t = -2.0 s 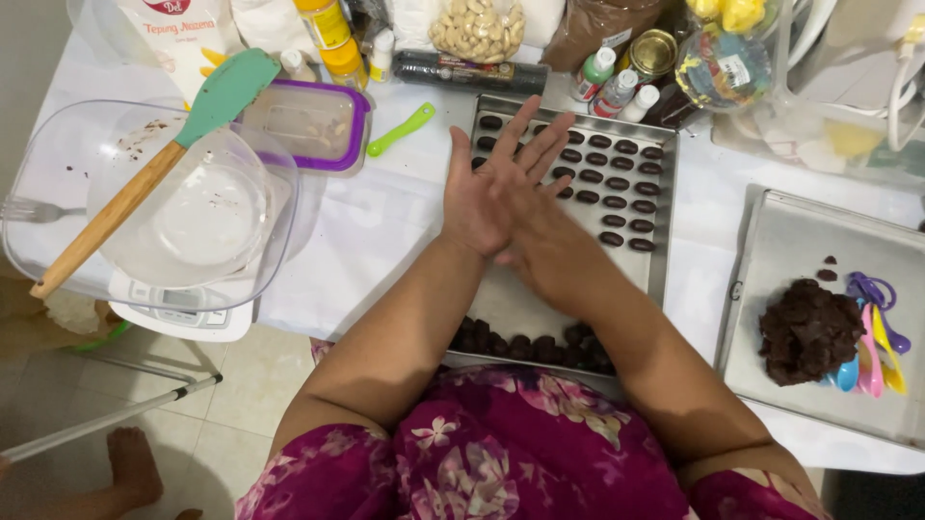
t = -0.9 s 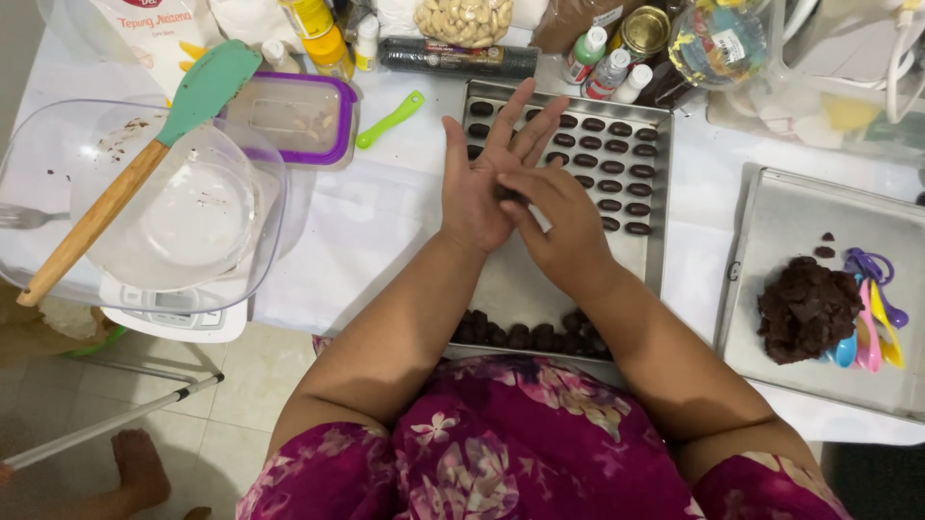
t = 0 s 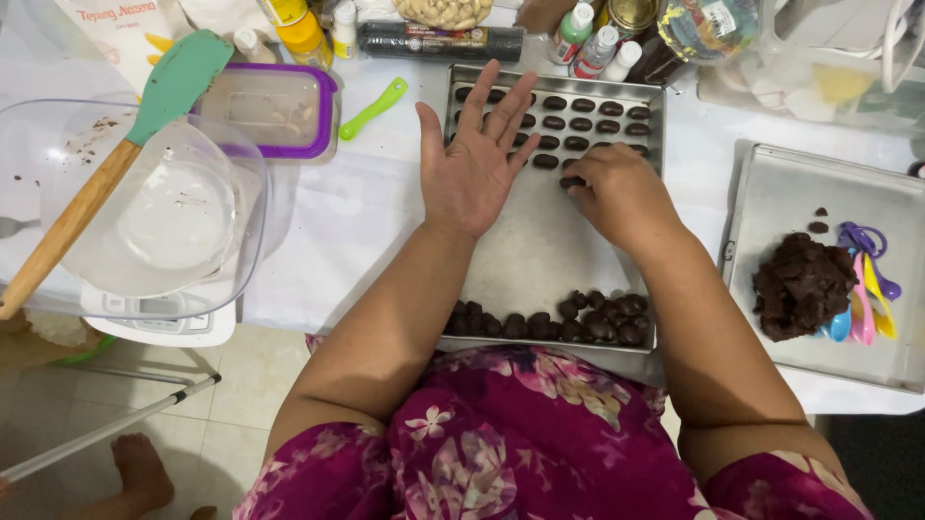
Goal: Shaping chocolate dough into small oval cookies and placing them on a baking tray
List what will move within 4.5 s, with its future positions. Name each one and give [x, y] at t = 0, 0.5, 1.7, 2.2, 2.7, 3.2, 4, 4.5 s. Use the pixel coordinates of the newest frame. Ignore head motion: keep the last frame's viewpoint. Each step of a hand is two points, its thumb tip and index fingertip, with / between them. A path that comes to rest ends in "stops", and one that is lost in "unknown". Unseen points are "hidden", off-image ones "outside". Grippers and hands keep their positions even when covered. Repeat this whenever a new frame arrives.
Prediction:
chocolate dough piece: [578, 299] [578, 299] [581, 303] [559, 282] [529, 178] hidden hidden hidden
left hand: [420, 102]/[493, 63] [420, 101]/[494, 61] [423, 101]/[494, 63] [422, 100]/[493, 65] [434, 102]/[507, 67] [443, 93]/[530, 68] [402, 107]/[480, 54] [437, 101]/[515, 64]
right hand: [572, 188]/[563, 176] [574, 187]/[572, 171] [580, 317]/[569, 309] [569, 288]/[555, 279] [533, 186]/[520, 156] [486, 198]/[474, 145] [501, 198]/[490, 145] [471, 242]/[448, 190]

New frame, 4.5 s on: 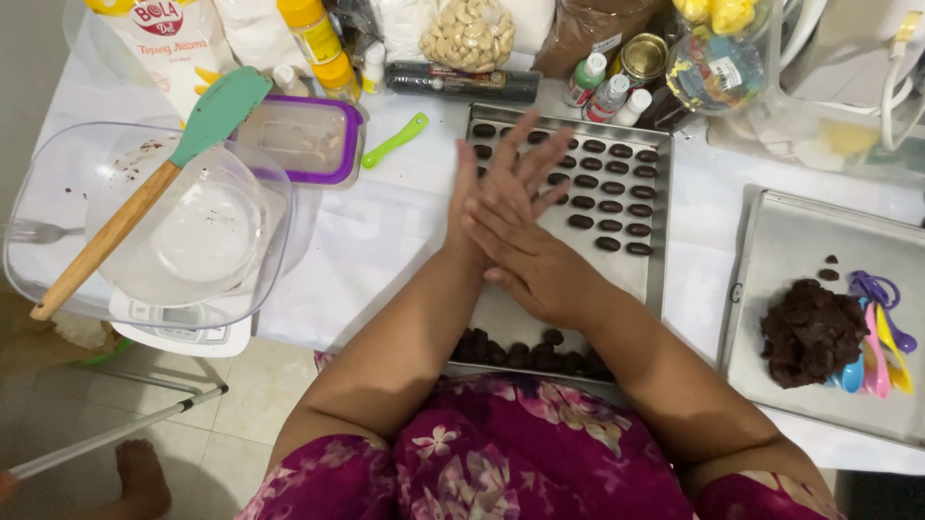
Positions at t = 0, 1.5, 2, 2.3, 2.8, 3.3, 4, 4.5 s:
left hand: [456, 140]/[531, 109] [453, 142]/[536, 112] [447, 143]/[524, 109] [429, 145]/[507, 103] [450, 142]/[539, 110] [445, 136]/[529, 108] [447, 139]/[524, 109] [436, 138]/[515, 106]
right hand: [480, 274]/[461, 224] [508, 229]/[509, 171] [487, 276]/[467, 226] [492, 270]/[473, 215] [497, 246]/[487, 197] [482, 291]/[460, 240] [502, 249]/[501, 185] [531, 222]/[523, 174]

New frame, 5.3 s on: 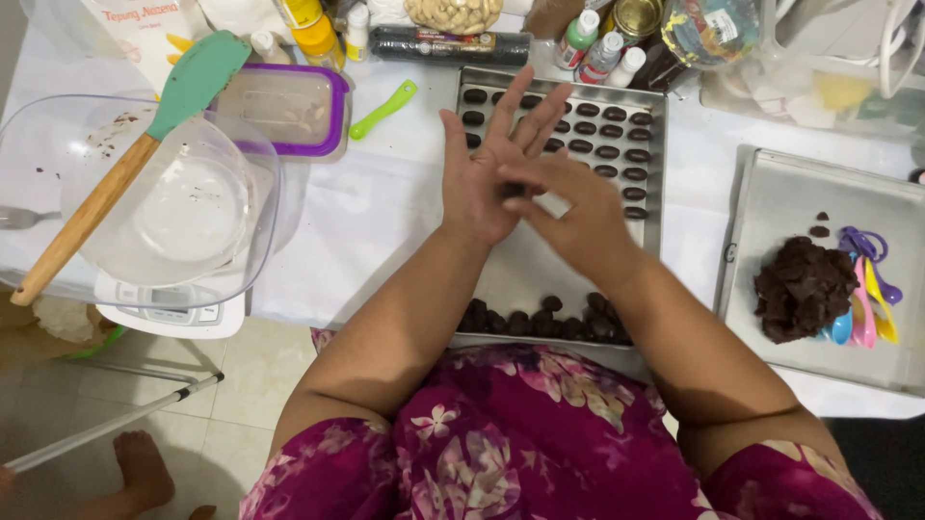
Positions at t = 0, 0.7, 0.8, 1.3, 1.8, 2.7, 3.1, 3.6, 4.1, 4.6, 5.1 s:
chocolate dough piece: [510, 189] [574, 202] stops
chocolate dough piece: [596, 300] [596, 300] [596, 300] [596, 300] [596, 300] [597, 304] [562, 239] [511, 194] [510, 187] [509, 179] [512, 176]
left hand: [440, 108]/[528, 69] [425, 107]/[499, 65] [426, 107]/[499, 66] [426, 106]/[498, 65] [429, 104]/[499, 64] [353, 87]/[428, 27] [455, 118]/[531, 93] [452, 112]/[553, 89] [452, 100]/[539, 72] [461, 101]/[556, 78] [458, 105]/[549, 78]
right hand: [507, 200]/[503, 173] [576, 210]/[568, 194] [575, 208]/[569, 191] [616, 184]/[606, 172] [610, 214]/[599, 199] [605, 313]/[585, 303] [563, 253]/[554, 214] [518, 227]/[510, 163] [495, 300]/[466, 239] [528, 229]/[519, 163] [530, 228]/[527, 166]

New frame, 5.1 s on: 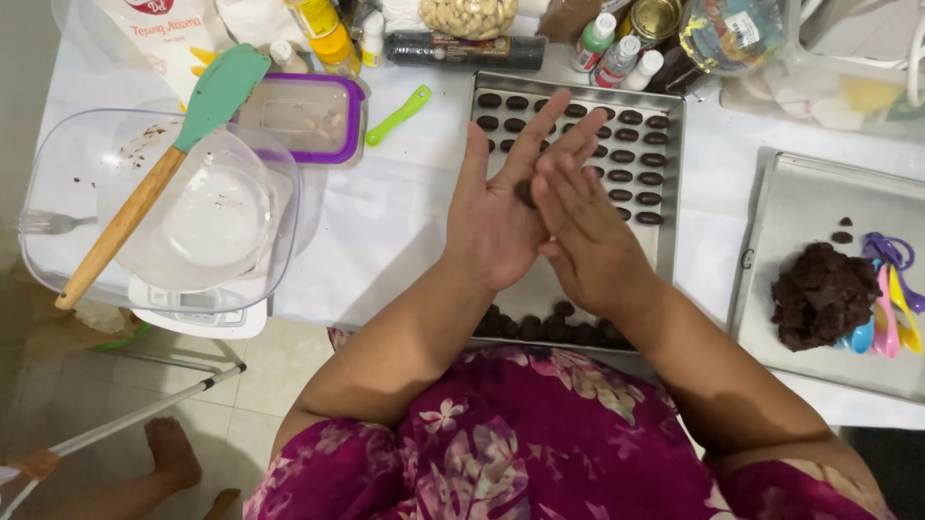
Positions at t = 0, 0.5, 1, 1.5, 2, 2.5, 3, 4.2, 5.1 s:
chocolate dough piece: [526, 192] [528, 193] [528, 185] [504, 210] [514, 205] [573, 94] [508, 161] hidden hidden
left hand: [473, 125]/[564, 96] [474, 132]/[561, 99] [475, 132]/[554, 100] [456, 130]/[549, 87] [448, 126]/[540, 85] [336, 102]/[420, 28] [337, 104]/[414, 38] [387, 106]/[460, 53] [502, 126]/[588, 110]
right hand: [543, 244]/[541, 184] [544, 248]/[542, 187] [539, 239]/[544, 177] [506, 218]/[500, 195] [522, 215]/[513, 188] [570, 106]/[568, 80] [508, 170]/[505, 158] [566, 315]/[552, 307] [533, 226]/[524, 161]

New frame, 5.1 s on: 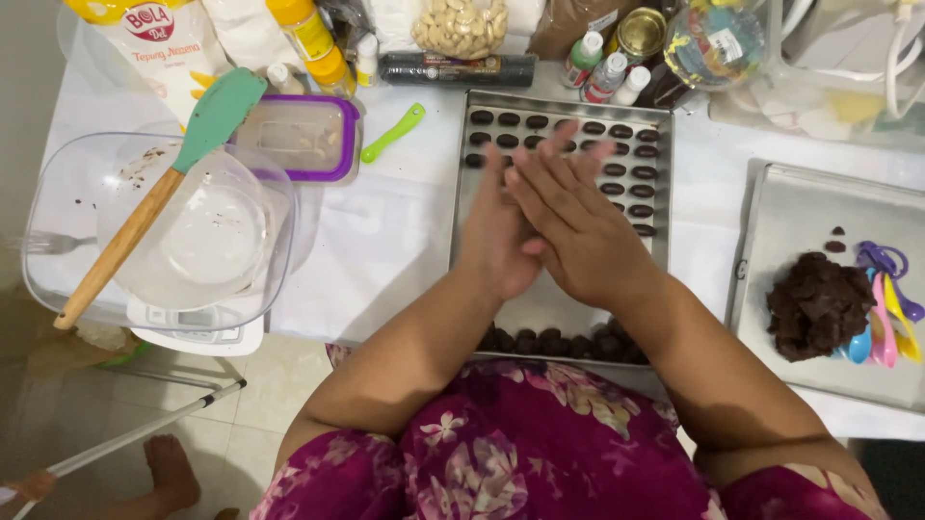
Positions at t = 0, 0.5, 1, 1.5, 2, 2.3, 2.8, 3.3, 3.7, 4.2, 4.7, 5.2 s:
left hand: [491, 143]/[575, 126] [425, 132]/[514, 87] [502, 131]/[585, 120] [429, 128]/[515, 83] [496, 148]/[574, 133] [482, 147]/[561, 122] [443, 136]/[526, 96] [483, 144]/[567, 118] [498, 146]/[573, 120] [468, 134]/[560, 104] [468, 141]/[549, 104] [467, 140]/[544, 104]
right hand: [522, 240]/[512, 178] [506, 317]/[481, 254] [516, 251]/[506, 181] [501, 292]/[476, 235] [513, 247]/[496, 194] [504, 275]/[485, 236] [532, 253]/[519, 202] [505, 306]/[480, 253] [517, 270]/[498, 220] [518, 325]/[493, 273] [540, 269]/[528, 216] [533, 261]/[526, 203]

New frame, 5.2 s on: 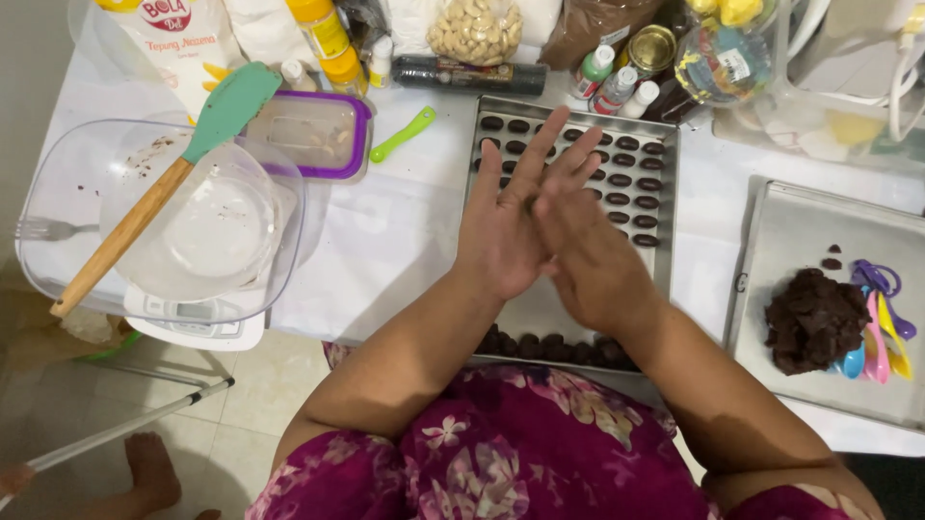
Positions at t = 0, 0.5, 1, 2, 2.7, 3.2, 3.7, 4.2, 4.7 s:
chocolate dough piece: hidden [516, 226] [536, 121] [486, 185] hidden hidden [484, 183] hidden hidden
chocolate dough piece: hidden hidden hidden hidden hidden [534, 351] [540, 228] [542, 218] [544, 209]
left hand: [486, 143]/[563, 112] [458, 143]/[548, 100] [324, 113]/[396, 40] [336, 123]/[409, 54] [366, 119]/[436, 60] [382, 119]/[453, 59] [508, 149]/[583, 136] [484, 143]/[565, 119] [479, 141]/[554, 113]
right hand: [546, 265]/[542, 208] [515, 243]/[510, 206] [533, 137]/[524, 113] [491, 172]/[486, 185] [523, 330]/[502, 310] [536, 366]/[523, 351] [542, 251]/[542, 199] [515, 315]/[494, 265] [556, 248]/[554, 195]

